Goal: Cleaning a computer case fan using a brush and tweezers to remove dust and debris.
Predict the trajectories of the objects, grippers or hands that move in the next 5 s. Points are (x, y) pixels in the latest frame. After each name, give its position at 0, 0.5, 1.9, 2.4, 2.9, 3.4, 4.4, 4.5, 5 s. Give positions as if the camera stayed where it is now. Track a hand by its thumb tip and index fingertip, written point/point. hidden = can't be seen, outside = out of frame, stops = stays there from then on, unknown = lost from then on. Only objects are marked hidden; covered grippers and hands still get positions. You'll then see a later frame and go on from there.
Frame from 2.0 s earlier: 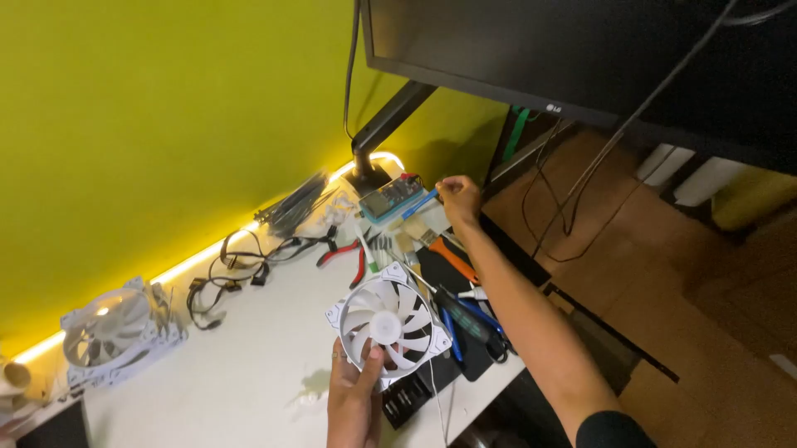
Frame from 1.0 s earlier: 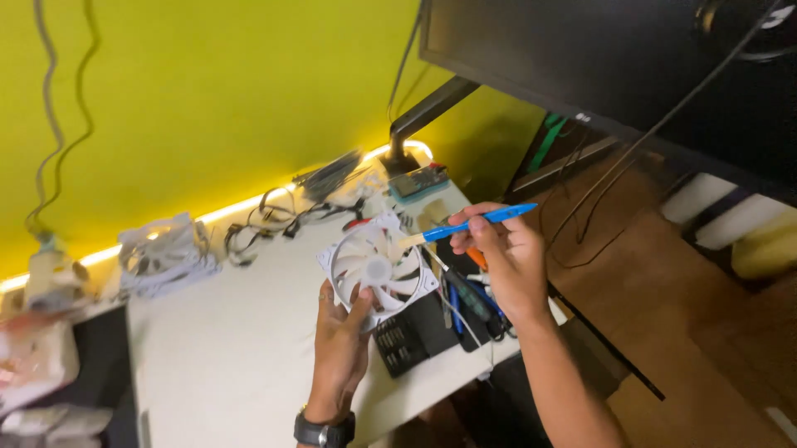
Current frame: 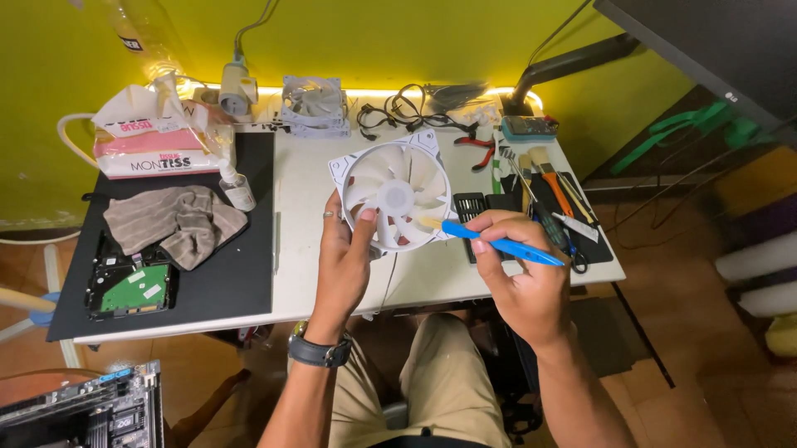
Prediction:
white computer case fan: (395, 197) (379, 217) (382, 212) (362, 224) (364, 234) (436, 204) (470, 200) (469, 201) (450, 205)
small blue-handled brush: (487, 241) (439, 257) (451, 245) (526, 190) (491, 201) (493, 208) (497, 223) stops
screwdriver with dark green handle: (549, 227) (549, 227) (549, 227) (549, 227) (549, 227) (549, 227) (543, 216) (539, 218) (565, 206)
left hand: (365, 209)/(349, 178) (345, 229)/(329, 198) (354, 228)/(339, 198) (340, 237)/(325, 210) (352, 246)/(341, 228) (423, 214)/(416, 200) (467, 203)/(456, 191) (465, 205)/(453, 194) (445, 211)/(435, 197)
right hand: (477, 237)/(485, 236) (424, 252)/(424, 254) (438, 243)/(433, 245) (528, 181)/(526, 176) (491, 208)/(494, 204) (473, 223)/(464, 207) (532, 235)/(544, 220) (531, 235)/(542, 223) (563, 217)/(563, 221)

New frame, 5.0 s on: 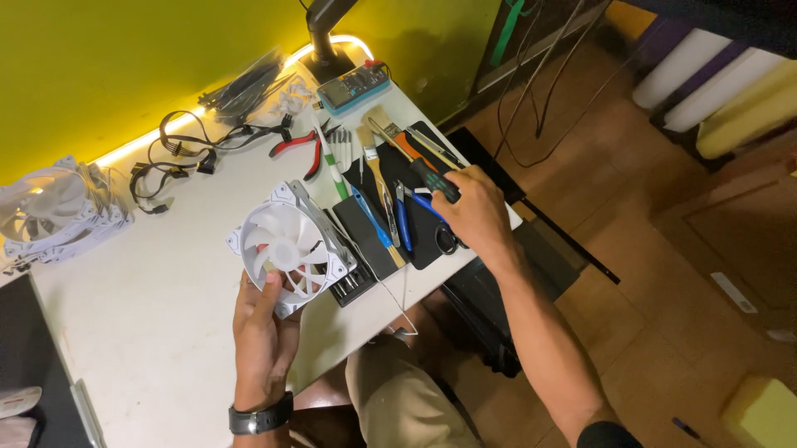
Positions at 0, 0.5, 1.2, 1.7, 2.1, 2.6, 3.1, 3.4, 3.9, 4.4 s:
white computer case fan: (285, 253) (249, 282) (242, 294) (240, 302) (232, 307) (183, 349) (187, 378) (210, 366) (214, 353) (215, 348)
screwdriver with dark green handle: (435, 180) (391, 183) (405, 199) stops
metal tweezers: hidden hidden (444, 190) (409, 198) (442, 199) (351, 247) (265, 265) (262, 271) (230, 353) (254, 336)
crumpled white tissue: (258, 282) (258, 282) (258, 282) (258, 282) (258, 282) (258, 282) (258, 282) (258, 282) (195, 362) (218, 354)
left hand: (273, 274)/(269, 246) (232, 307)/(228, 276) (226, 321)/(221, 290) (227, 330)/(221, 294) (219, 339)/(214, 301) (155, 395)/(156, 352) (134, 425)/(125, 391) (163, 403)/(148, 383) (175, 386)/(149, 369) (220, 381)/(192, 361)
right hand: (439, 192)/(443, 193) (381, 206)/(393, 200) (444, 163)/(443, 164) (402, 210)/(415, 195) (443, 208)/(445, 199) (355, 255)/(348, 238) (262, 289)/(265, 268) (258, 288)/(260, 276) (200, 377)/(206, 356) (228, 356)/(233, 339)

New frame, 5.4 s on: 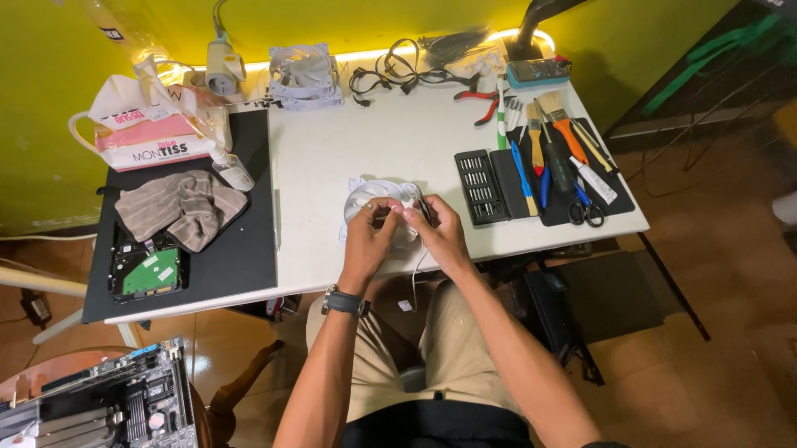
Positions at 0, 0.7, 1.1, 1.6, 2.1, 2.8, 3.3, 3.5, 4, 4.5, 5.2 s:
metal tweezers: (426, 209) (423, 207) (432, 206) (438, 206) (438, 207) (433, 213) (442, 214) (452, 210) (446, 211) (513, 174) (465, 195)
crumpled white tissue: (405, 210) (407, 224) (407, 221) (410, 218) (414, 215) (413, 215) (421, 216) (423, 215) (429, 213) (505, 184) (528, 167)
tiny piece of white tissue: hidden hidden hidden hidden hidden hidden hidden hidden hidden (394, 219) (381, 209)
left hand: (398, 207)/(401, 204) (397, 206)/(398, 202) (397, 218)/(409, 199) (410, 215)/(409, 204) (402, 205)/(407, 197) (412, 211)/(411, 206) (419, 211)/(422, 207) (417, 208)/(417, 201) (426, 210)/(432, 201) (389, 208)/(390, 206) (382, 214)/(377, 214)
right hand: (401, 210)/(407, 206) (421, 205)/(416, 220) (415, 213)/(417, 206) (420, 212)/(419, 201) (411, 217)/(417, 206) (414, 213)/(415, 203) (425, 213)/(423, 213) (435, 212)/(427, 210) (423, 217)/(426, 208) (495, 187)/(514, 177) (458, 194)/(450, 184)

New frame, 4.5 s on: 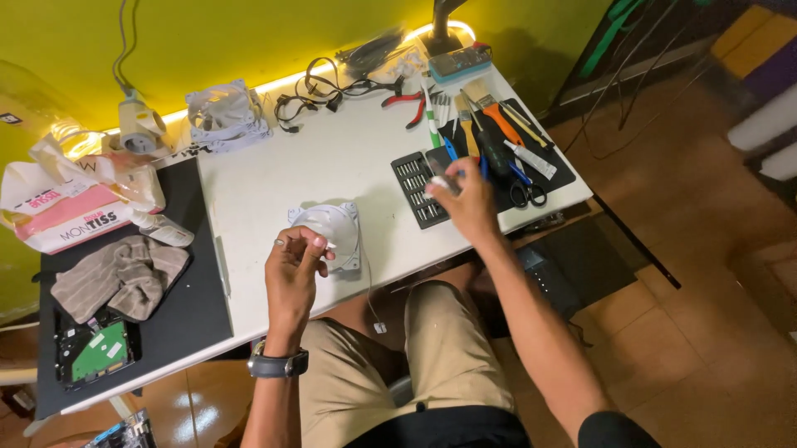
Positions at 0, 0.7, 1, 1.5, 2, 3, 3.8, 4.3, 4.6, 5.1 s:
metal tweezers: (443, 174) (393, 208) (338, 250) (309, 266) (306, 272) (309, 273) (319, 281) (368, 237) (374, 241) (377, 248)
crumpled white tissue: (437, 185) (462, 160) stops
tiny piece of white tissue: (326, 248) (307, 242) (298, 250) (273, 259) (276, 259) (277, 268) (293, 275) (350, 231) stops
left hand: (319, 238)/(320, 236) (309, 247)/(305, 248) (290, 252)/(298, 245) (251, 254)/(282, 265) (257, 252)/(279, 270) (278, 274)/(270, 263) (289, 281)/(284, 277) (310, 249)/(278, 243) (318, 245)/(298, 229) (302, 251)/(282, 235)
right hand: (428, 190)/(446, 176) (385, 209)/(377, 200) (343, 258)/(326, 250) (310, 273)/(294, 257) (304, 276)/(288, 257) (309, 280)/(296, 269) (318, 284)/(306, 269) (362, 236)/(356, 231) (366, 241)/(358, 234) (373, 242)/(363, 239)

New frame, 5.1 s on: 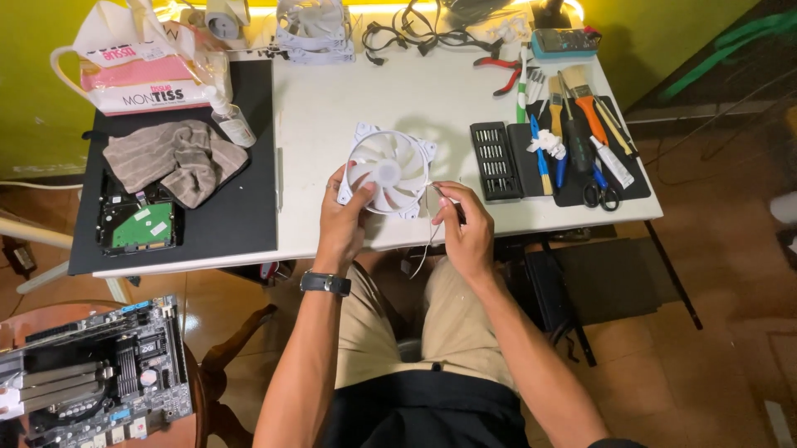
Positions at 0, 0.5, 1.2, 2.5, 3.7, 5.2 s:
white computer case fan: (387, 172) (385, 179) (387, 168) (393, 181) (395, 187) (395, 189)
metal tweezers: (452, 204) (447, 201) (450, 195) (423, 193) (421, 196) (418, 201)
left hand: (372, 186)/(351, 165) (379, 200)/(355, 168) (378, 187)/(355, 172) (375, 194)/(352, 177) stops
right hand: (450, 198)/(440, 192) (444, 203)/(437, 195) (448, 191)/(439, 185) (427, 195)/(424, 190) (428, 199)/(424, 200) (425, 200)/(433, 208)

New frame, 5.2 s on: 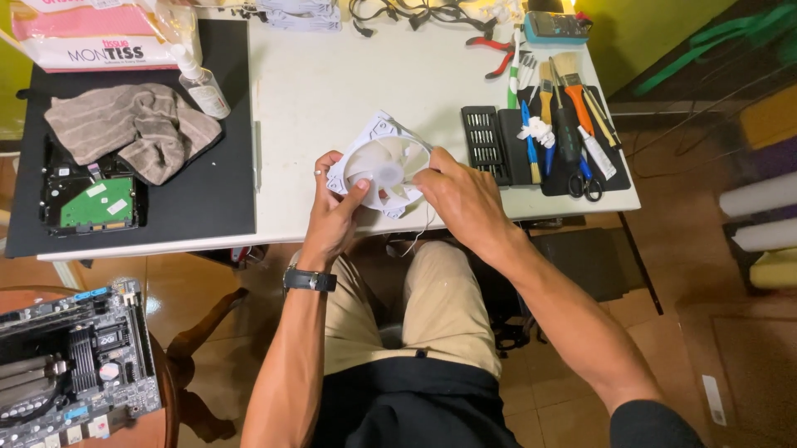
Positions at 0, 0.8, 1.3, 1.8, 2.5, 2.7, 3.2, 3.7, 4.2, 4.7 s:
metal tweezers: (412, 185) (459, 208) (447, 197) (442, 200) (442, 201) (445, 205) (442, 208) (436, 205) (435, 211) (435, 205)
tiny piece of white tissue: hidden (420, 190) (417, 182) (410, 186) (409, 186) (408, 190) (408, 193) (403, 190) (407, 195) (408, 194)
right hand: (419, 185)/(427, 193) (452, 203)/(448, 197) (450, 198)/(441, 192) (438, 202)/(433, 191) (434, 197)/(443, 188) (434, 202)/(452, 199) (438, 205)/(448, 209) (435, 207)/(450, 205) (430, 207)/(438, 223) (436, 203)/(449, 220)

